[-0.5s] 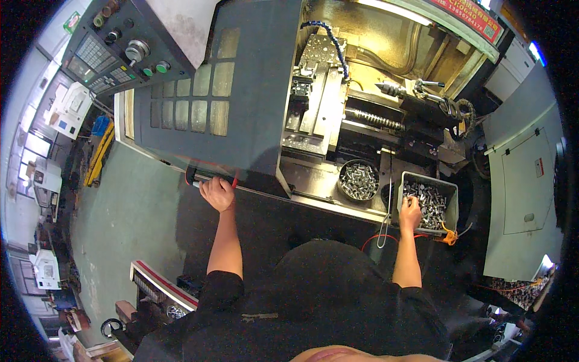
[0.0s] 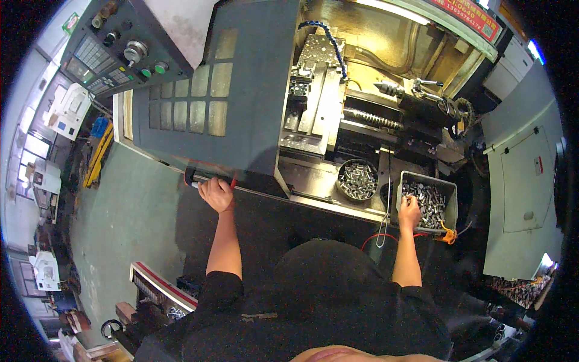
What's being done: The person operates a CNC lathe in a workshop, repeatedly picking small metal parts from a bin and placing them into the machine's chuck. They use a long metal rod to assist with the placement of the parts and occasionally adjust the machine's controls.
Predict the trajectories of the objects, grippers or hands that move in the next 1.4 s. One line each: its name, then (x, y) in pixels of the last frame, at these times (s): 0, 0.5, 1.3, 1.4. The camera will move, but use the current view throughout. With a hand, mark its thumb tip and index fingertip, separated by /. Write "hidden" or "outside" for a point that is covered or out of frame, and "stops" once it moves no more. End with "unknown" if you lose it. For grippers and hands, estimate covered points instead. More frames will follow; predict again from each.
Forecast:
left hand: (219, 179)/(218, 181) (219, 179)/(218, 181) (218, 164)/(207, 161) (220, 163)/(209, 160)

